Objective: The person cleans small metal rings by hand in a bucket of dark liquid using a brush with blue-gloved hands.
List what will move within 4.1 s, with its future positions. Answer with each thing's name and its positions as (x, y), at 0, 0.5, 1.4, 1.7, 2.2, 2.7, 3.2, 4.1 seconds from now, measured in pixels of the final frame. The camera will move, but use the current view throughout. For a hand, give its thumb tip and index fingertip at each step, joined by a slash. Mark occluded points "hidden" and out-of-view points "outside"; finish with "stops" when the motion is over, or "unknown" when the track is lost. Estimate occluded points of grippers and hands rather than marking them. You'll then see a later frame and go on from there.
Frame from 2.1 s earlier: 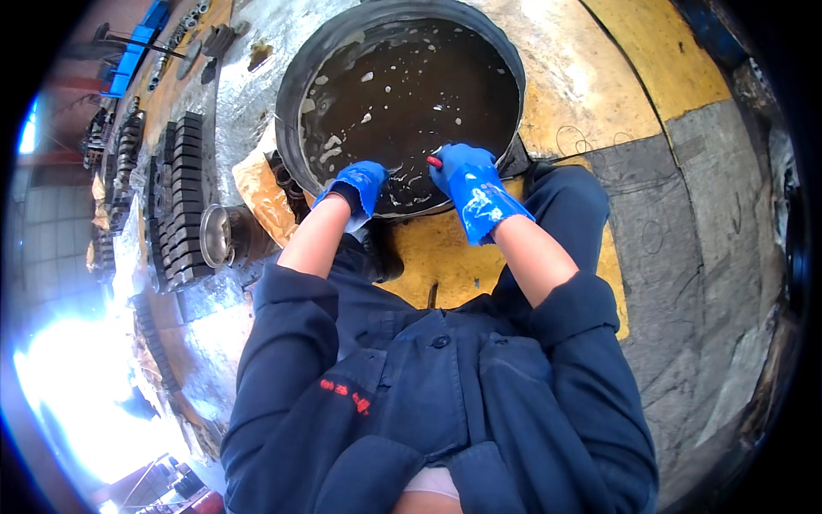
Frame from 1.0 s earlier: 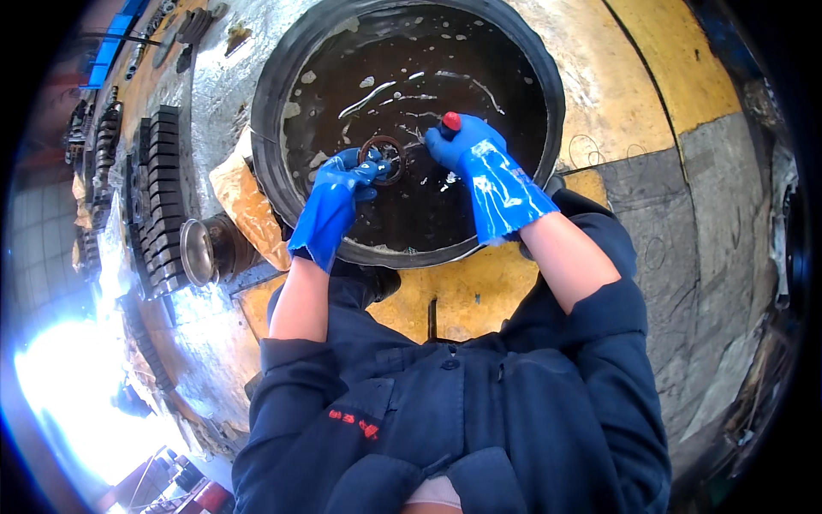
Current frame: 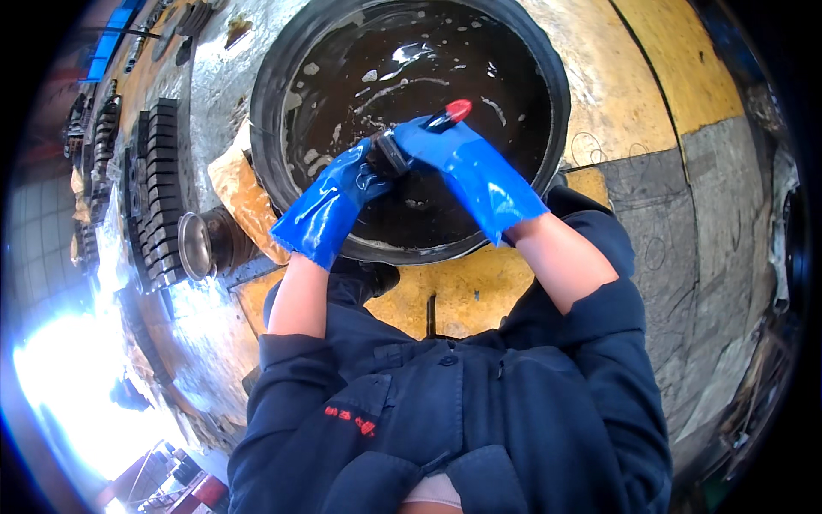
brush with red-tipped black handle: (416, 136) (423, 142) (432, 135) (433, 137) (415, 155) (429, 144) (416, 140) (429, 135)
reddish-brown metal ring: (375, 159) (364, 150) (374, 146) (372, 135) (387, 139) (373, 149) (377, 148) (363, 151)
left hand: (367, 143)/(382, 140) (348, 154)/(361, 148) (361, 143)/(368, 143) (347, 135)/(361, 133) (356, 139)/(365, 147) (363, 153)/(371, 147) (370, 150)/(379, 149) (355, 145)/(364, 143)
right hand: (396, 134)/(394, 145) (403, 147)/(405, 147) (417, 130)/(417, 141) (408, 135)/(414, 146) (399, 148)/(409, 146) (424, 150)/(421, 143) (398, 136)/(397, 132) (415, 137)/(421, 137)

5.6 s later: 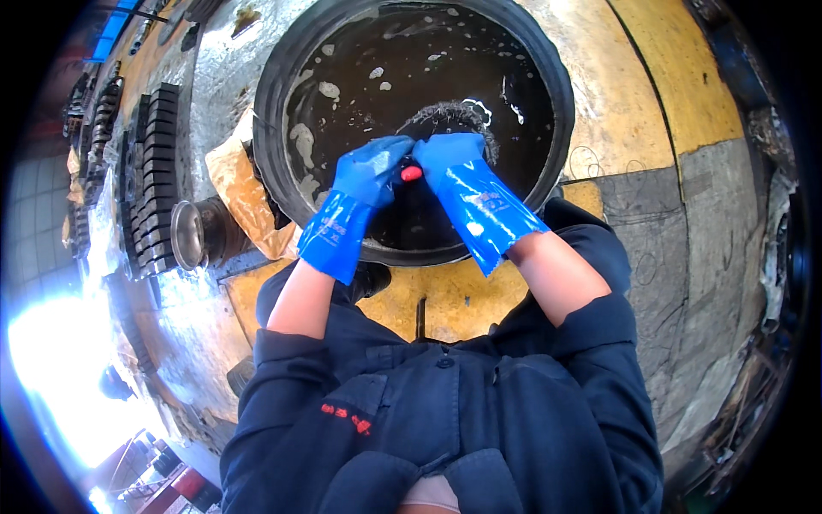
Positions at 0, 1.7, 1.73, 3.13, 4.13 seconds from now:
brush with red-tipped black handle: (411, 170) (443, 139) (445, 136) (424, 143) (423, 139)
reddish-brown metal ring: hidden (365, 141) (366, 141) (391, 138) (380, 151)
left hand: (392, 165)/(408, 141) (359, 136)/(366, 134) (358, 135)/(366, 134) (381, 140)/(379, 120) (374, 144)/(381, 144)
right hand: (428, 164)/(425, 159) (423, 136)/(432, 145) (424, 136)/(433, 144) (411, 156)/(420, 155) (409, 140)/(408, 135)

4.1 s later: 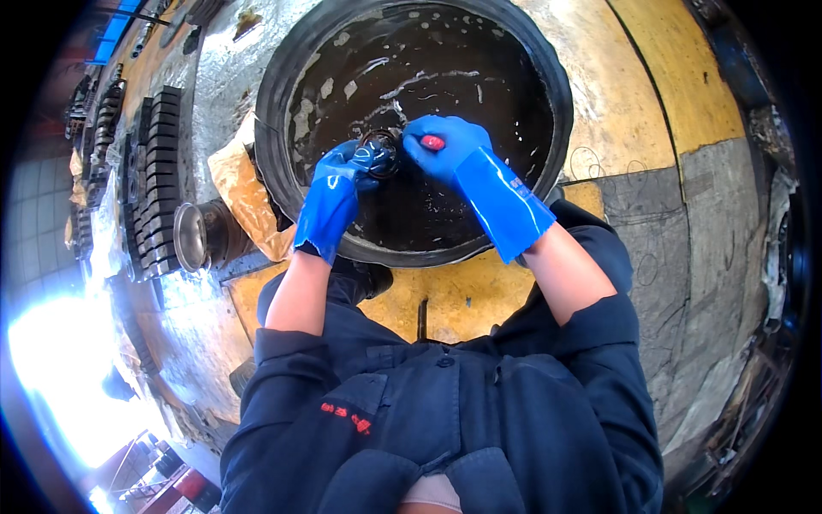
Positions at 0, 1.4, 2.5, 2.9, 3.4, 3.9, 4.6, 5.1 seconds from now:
brush with red-tipped black handle: (421, 141) (419, 141) (416, 148) (436, 145) (425, 140) (423, 144) (425, 143) (449, 122)
reddish-brown metal ring: (379, 153) (373, 142) (380, 143) (398, 140) (380, 145) (378, 145) (381, 144) (381, 126)
right hand: (408, 142)/(406, 137) (394, 149)/(400, 146) (401, 145)/(407, 144) (410, 134)/(408, 147) (415, 141)/(428, 140) (405, 140)/(417, 141) (412, 138)/(422, 151) (433, 116)/(433, 122)

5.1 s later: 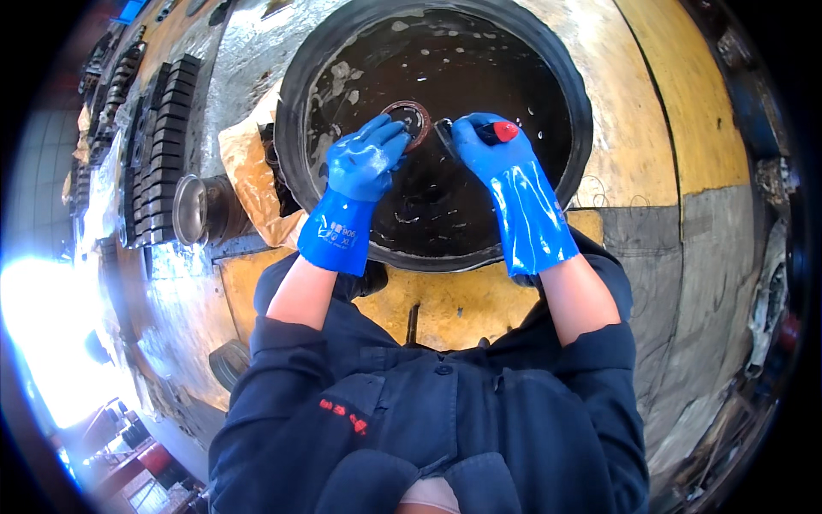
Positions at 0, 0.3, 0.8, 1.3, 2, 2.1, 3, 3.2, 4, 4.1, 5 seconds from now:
brush with red-tipped black handle: (473, 134) (476, 130) (476, 131) (481, 124) (485, 113) (480, 110) (475, 114) (467, 118) (428, 140) (413, 154) (403, 176)
reddish-brown metal ring: (405, 126) (392, 129) (220, 132) hidden hidden hidden hidden hidden hidden hidden hidden
left hand: (390, 158)/(406, 136) (385, 154)/(392, 133) (218, 136)/(214, 132) (311, 113)/(312, 101) (444, 214)/(439, 192) (437, 215)/(434, 194) (408, 220)/(423, 201) (404, 230)/(412, 214) (373, 168)/(379, 160) (379, 171)/(386, 161) (386, 164)/(394, 154)
right hand: (458, 125)/(457, 131) (461, 120)/(461, 126) (462, 122)/(463, 127) (463, 115)/(462, 126) (475, 111)/(476, 120) (472, 110)/(472, 121) (466, 115)/(470, 122) (458, 119)/(463, 124) (411, 141)/(409, 154) (396, 154)/(395, 157) (393, 164)/(397, 158)

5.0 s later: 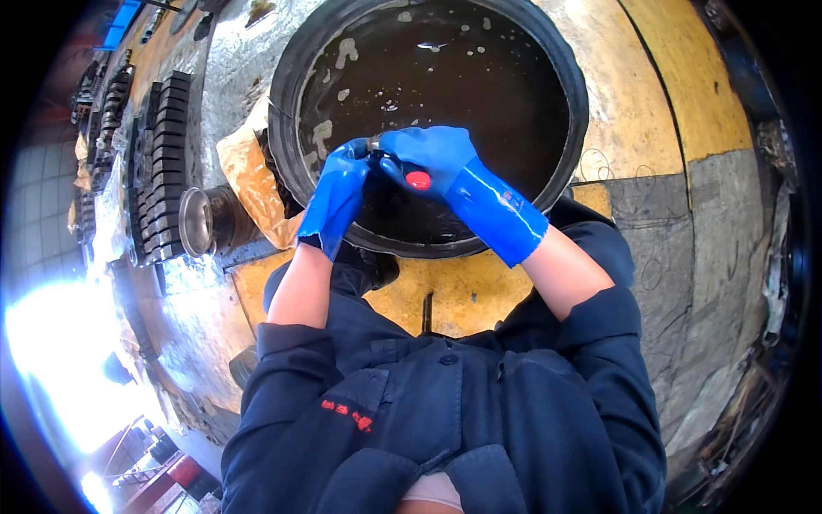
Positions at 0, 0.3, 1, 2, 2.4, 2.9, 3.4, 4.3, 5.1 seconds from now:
brush with red-tipped black handle: (399, 166) (433, 135) (425, 140) (448, 141) (442, 138) (437, 142) (443, 138) (467, 147) (454, 150)
dark metal ring: (386, 151) (388, 146) (386, 150) (381, 140) (403, 140) (379, 144) (390, 136) hidden (410, 138)
left hand: (382, 156)/(389, 146) (385, 153)/(381, 142) (382, 153)/(386, 146) (378, 144)/(375, 135) (391, 146)/(391, 133) (373, 143)/(380, 140) (389, 141)/(388, 130) (438, 158)/(445, 140) (410, 149)/(409, 143)
right hand: (388, 155)/(392, 149) (420, 136)/(431, 142) (414, 142)/(419, 141) (420, 143)/(430, 139) (417, 137)/(417, 142) (420, 143)/(421, 133) (422, 135)/(423, 143) (468, 142)/(471, 136) (431, 148)/(419, 136)

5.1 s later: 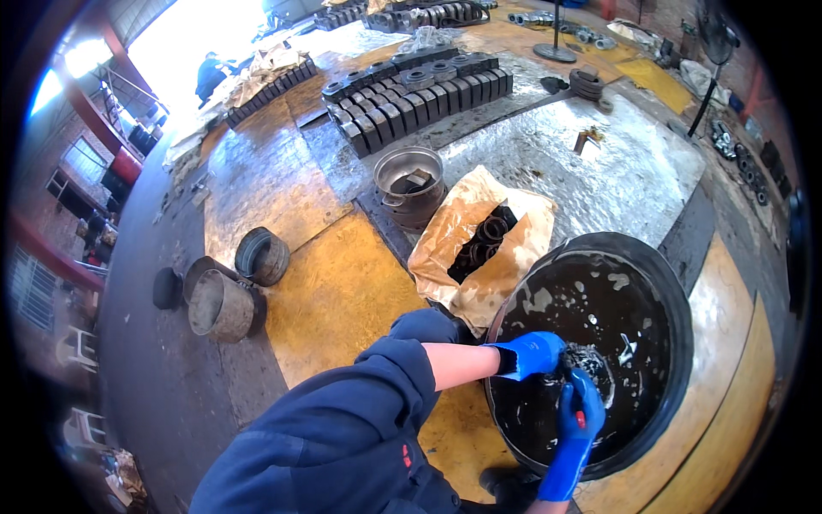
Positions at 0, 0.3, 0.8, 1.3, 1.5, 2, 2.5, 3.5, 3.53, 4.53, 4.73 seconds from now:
brush with red-tipped black handle: (575, 403) (583, 399) (566, 380) (574, 393) (577, 388) (583, 387) (577, 389) (558, 380) (561, 379) (578, 392) (551, 373)
right hand: (570, 386)/(578, 376) (575, 389)/(588, 382) (562, 371)/(575, 364) (572, 386)/(570, 393) (571, 382)/(574, 382) (580, 375)/(583, 372) (580, 380)/(564, 385) (554, 378)/(559, 380) (558, 377)/(561, 380) (581, 381)/(569, 376) (542, 380)/(549, 377)

